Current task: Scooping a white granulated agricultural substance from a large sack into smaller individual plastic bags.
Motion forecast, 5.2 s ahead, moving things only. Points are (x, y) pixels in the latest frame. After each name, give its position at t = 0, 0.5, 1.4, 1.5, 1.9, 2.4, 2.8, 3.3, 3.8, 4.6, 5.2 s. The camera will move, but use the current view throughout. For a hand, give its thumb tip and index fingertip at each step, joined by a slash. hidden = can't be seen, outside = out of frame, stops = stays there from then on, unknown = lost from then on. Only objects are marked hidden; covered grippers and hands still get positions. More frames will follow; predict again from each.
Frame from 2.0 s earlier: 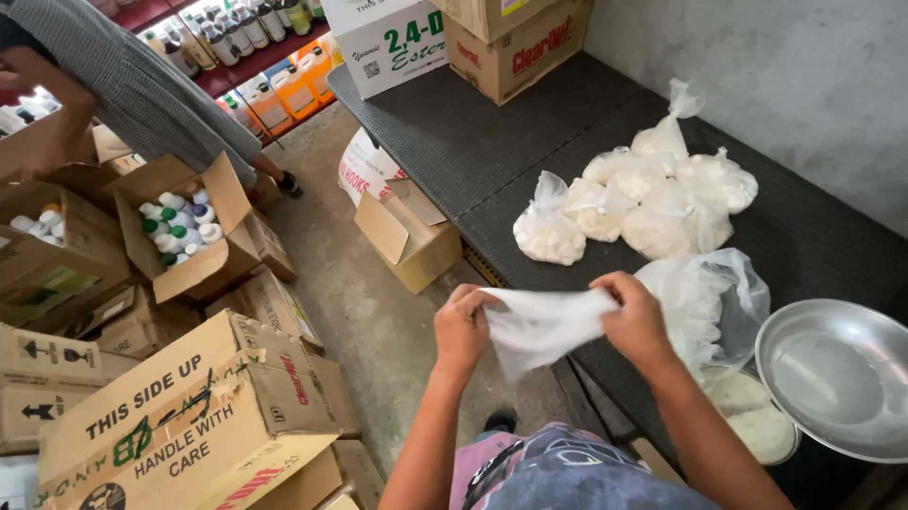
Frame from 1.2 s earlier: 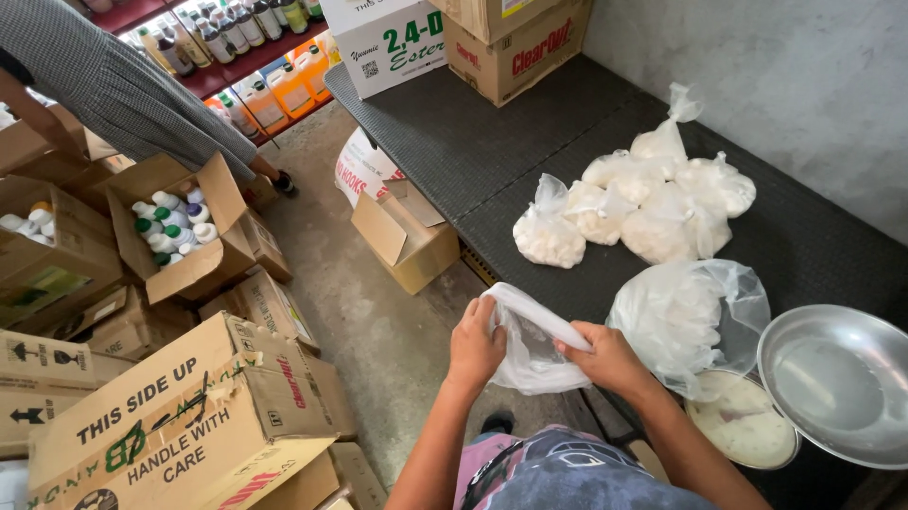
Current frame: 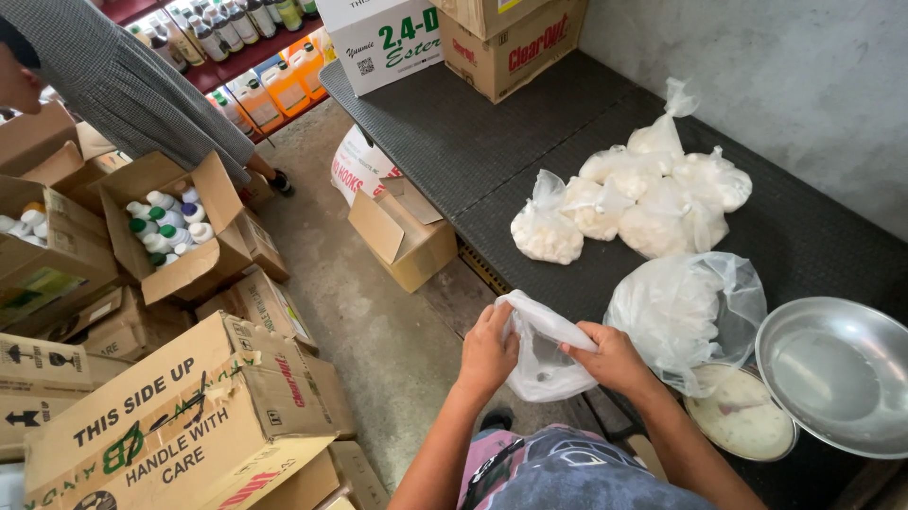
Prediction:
thin translucent plastic bag: (546, 348) (547, 349) (548, 349) (548, 349) (548, 341) (577, 324) (724, 345) (801, 371) (801, 351) (801, 351) (825, 361)
left hand: (513, 337)/(512, 304) (515, 336)/(511, 303) (516, 334)/(512, 304) (517, 335)/(515, 305) (520, 326)/(520, 297) (523, 304)/(537, 288) (688, 318)/(704, 260) (746, 342)/(767, 308) (772, 330)/(795, 318) (769, 313)/(812, 308) (780, 328)/(817, 323)
right hand: (563, 346)/(567, 344) (564, 347)/(566, 344) (564, 344)/(569, 341) (564, 344)/(569, 341) (569, 336)/(570, 333) (641, 350)/(644, 331) (816, 409)/(833, 399) (871, 423)/outside (778, 375)/(828, 401) (770, 370)/(828, 343) (778, 359)/(801, 352)

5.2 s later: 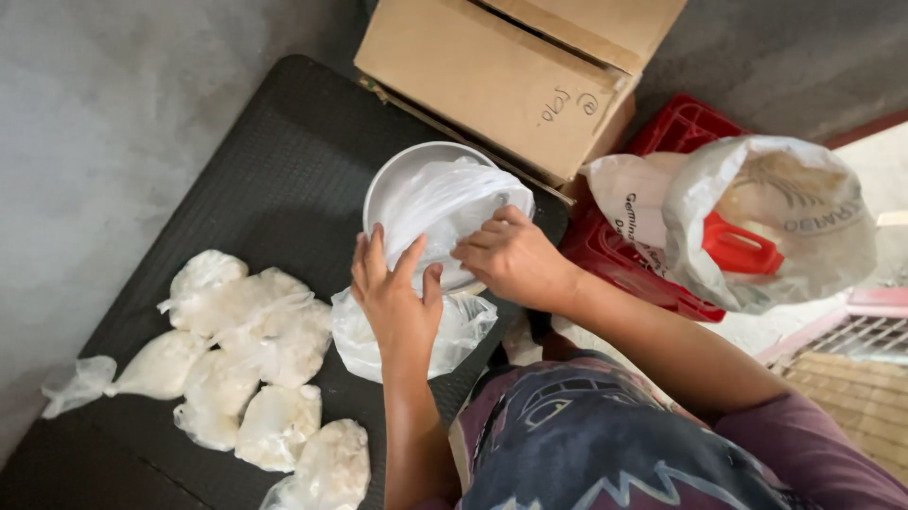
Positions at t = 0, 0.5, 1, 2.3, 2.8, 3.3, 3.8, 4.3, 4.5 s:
thin translucent plastic bag: (447, 215) (478, 235) (478, 235) (478, 235) (478, 235) (478, 235) (478, 235) (491, 236) (483, 232)
red plastic scoop: (739, 246) (739, 246) (742, 256) (714, 242) (780, 255) (803, 250) (826, 227) (670, 227) (582, 222)
large white sack of granules: (763, 224) (763, 224) (763, 224) (805, 237) (797, 238) (780, 236) (771, 229) stops
left hand: (435, 270)/(422, 241) (507, 267)/(466, 238) (810, 251)/(794, 210) (738, 262)/(747, 227) (740, 262)/(750, 227) (738, 264)/(754, 226) (560, 276)/(568, 243) (473, 281)/(443, 257) (473, 282)/(446, 252)
right hand: (472, 271)/(459, 253) (699, 279)/(699, 277) (806, 265)/(808, 242) (778, 264)/(771, 256) (843, 277)/(859, 266) (869, 275)/(887, 264) outside (761, 238)/(775, 215) (645, 241)/(654, 208)

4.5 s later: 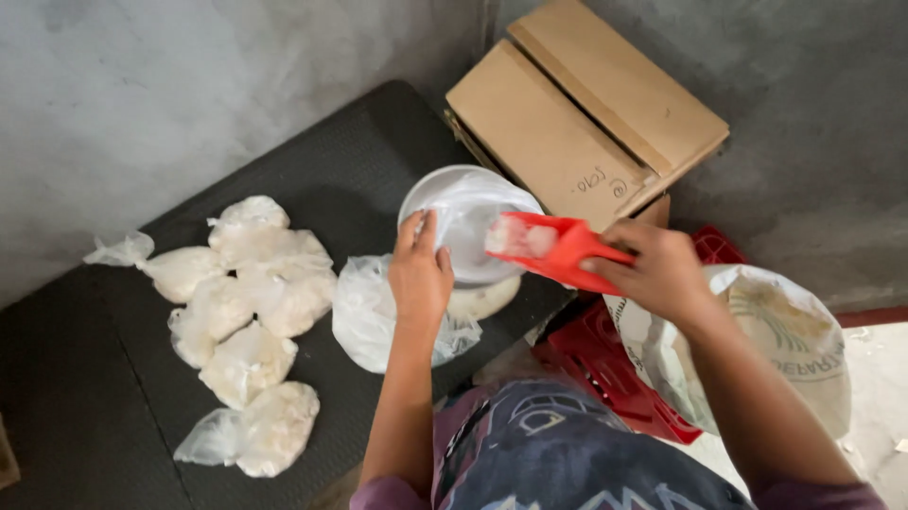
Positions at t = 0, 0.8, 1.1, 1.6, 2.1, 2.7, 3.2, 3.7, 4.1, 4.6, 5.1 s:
red plastic scoop: (555, 249) (469, 216) (477, 220) (543, 233) (761, 325) (796, 403) (776, 345) (776, 345) (776, 345) (776, 345) (798, 336)
large white sack of granules: (745, 354) (745, 354) (745, 354) (745, 354) (745, 354) (745, 354) (747, 351) (743, 351) (749, 330) (741, 374) (753, 373)
left hand: (444, 250)/(432, 212) (438, 254)/(426, 216) (443, 253)/(429, 212) (437, 236)/(418, 202) (610, 294)/(609, 262) (711, 373)/(695, 329) (692, 368)/(656, 345) (644, 331)/(617, 308) (708, 268)/(686, 273) (707, 351)/(682, 361) (721, 358)/(693, 364)
right hand: (586, 265)/(604, 243) (501, 222)/(500, 220) (509, 229)/(508, 228) (588, 259)/(603, 245) (789, 366)/(805, 366) (786, 412)/(802, 397) (846, 407)/(839, 420) (885, 421)/(879, 421) (901, 391)/(887, 390) (901, 431)/(901, 428) (741, 355)/(740, 340)

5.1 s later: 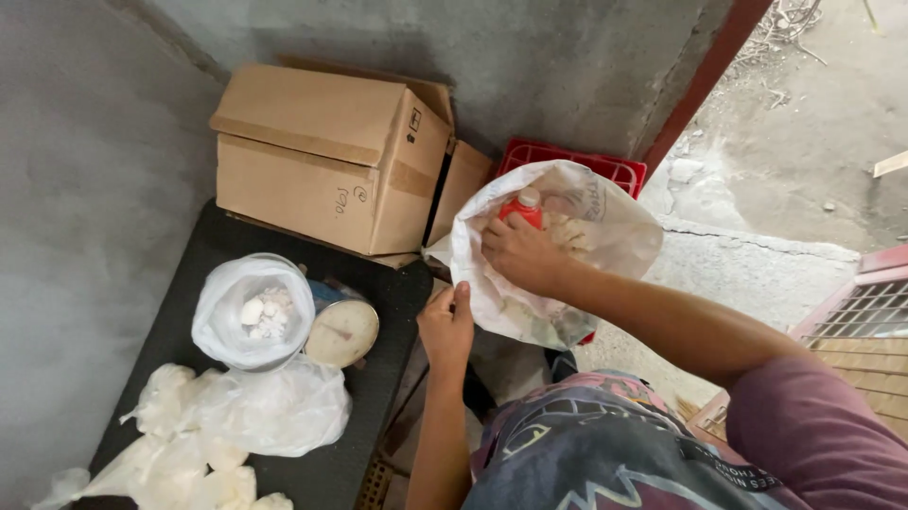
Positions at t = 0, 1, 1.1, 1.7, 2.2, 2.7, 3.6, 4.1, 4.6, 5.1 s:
red plastic scoop: (521, 215) (555, 257) (553, 253) (550, 263) (525, 285) (397, 300) (204, 338) (231, 323) (330, 294) (425, 271)
large white sack of granules: (550, 252) (566, 256) (570, 255) (560, 256) (551, 251) stops
left hand: (465, 282)/(462, 297) (485, 293)/(473, 301) (487, 294)/(476, 300) (470, 293)/(457, 293) (416, 315)/(407, 311) (249, 373)/(232, 372) (240, 381)/(213, 366) (216, 393)/(174, 384) (233, 382)/(198, 372) (342, 318)/(319, 300)
right hand: (500, 259)/(494, 247) (571, 273)/(575, 267) (570, 267)/(573, 261) (576, 282)/(591, 275) (574, 298)/(579, 288) (444, 298)/(448, 279) (229, 325)/(224, 325) (258, 315)/(254, 296) (365, 289)/(370, 283) (469, 275)/(475, 270)

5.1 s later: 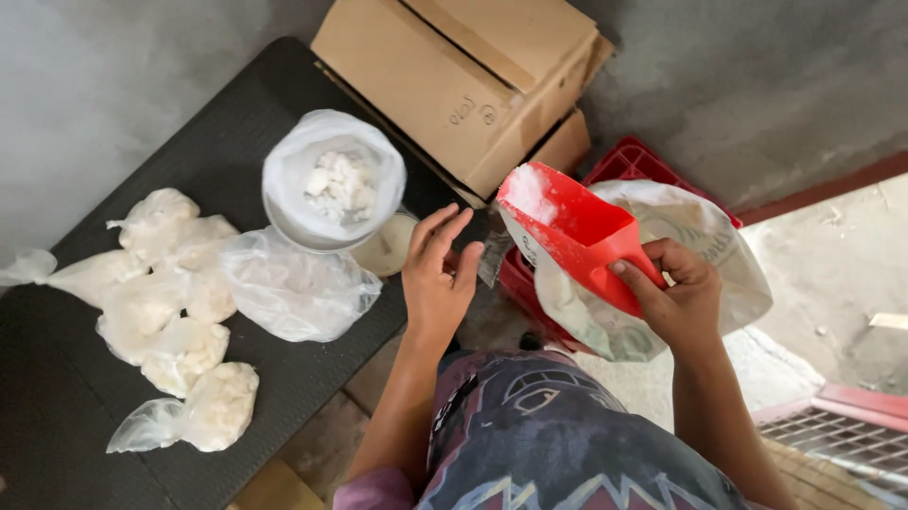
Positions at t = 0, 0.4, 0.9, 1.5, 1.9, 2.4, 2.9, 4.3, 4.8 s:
red plastic scoop: (577, 237) (672, 267) (674, 289) (635, 254) (674, 252) (635, 246) (664, 273) (608, 245) (505, 225)
left hand: (477, 243)/(468, 213) (572, 259)/(565, 226) (622, 299)/(618, 263) (627, 312)/(619, 270) (635, 315)/(620, 269) (632, 323)/(615, 274) (626, 329)/(611, 280) (509, 260)/(474, 215) (358, 244)/(307, 212)
right hand: (620, 263)/(629, 262) (718, 307)/(727, 305) (693, 311)/(708, 307) (651, 279)/(650, 271) (684, 272)/(685, 264) (650, 271)/(648, 261) (684, 297)/(697, 290) (648, 275)/(657, 273) (552, 248)/(564, 239)

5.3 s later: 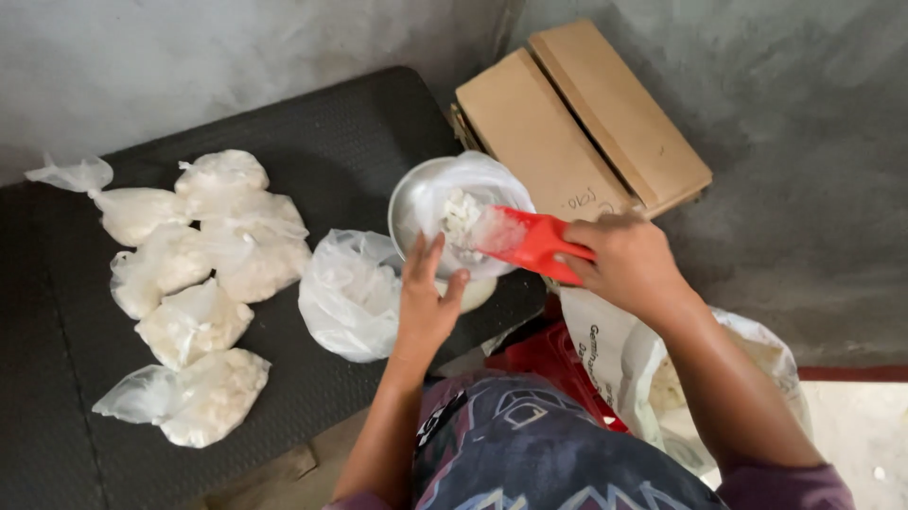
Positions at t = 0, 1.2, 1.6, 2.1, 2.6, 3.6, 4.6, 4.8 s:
red plastic scoop: (532, 241) (604, 286) (709, 360) (835, 479) (714, 417) (693, 403) (711, 365) (669, 331)
left hand: (464, 272)/(439, 234) (495, 288)/(475, 243) (611, 350)/(607, 305) (687, 440)/(683, 398) (677, 451)/(671, 403) (683, 446)/(680, 397) (637, 354)/(638, 313) (577, 322)/(572, 282)
right hand: (564, 257)/(568, 236) (640, 316)/(649, 315) (738, 412)/(747, 417) outside (731, 439)/(732, 435) (701, 416)/(713, 416) (748, 403)/(759, 397) (711, 368)/(724, 362)

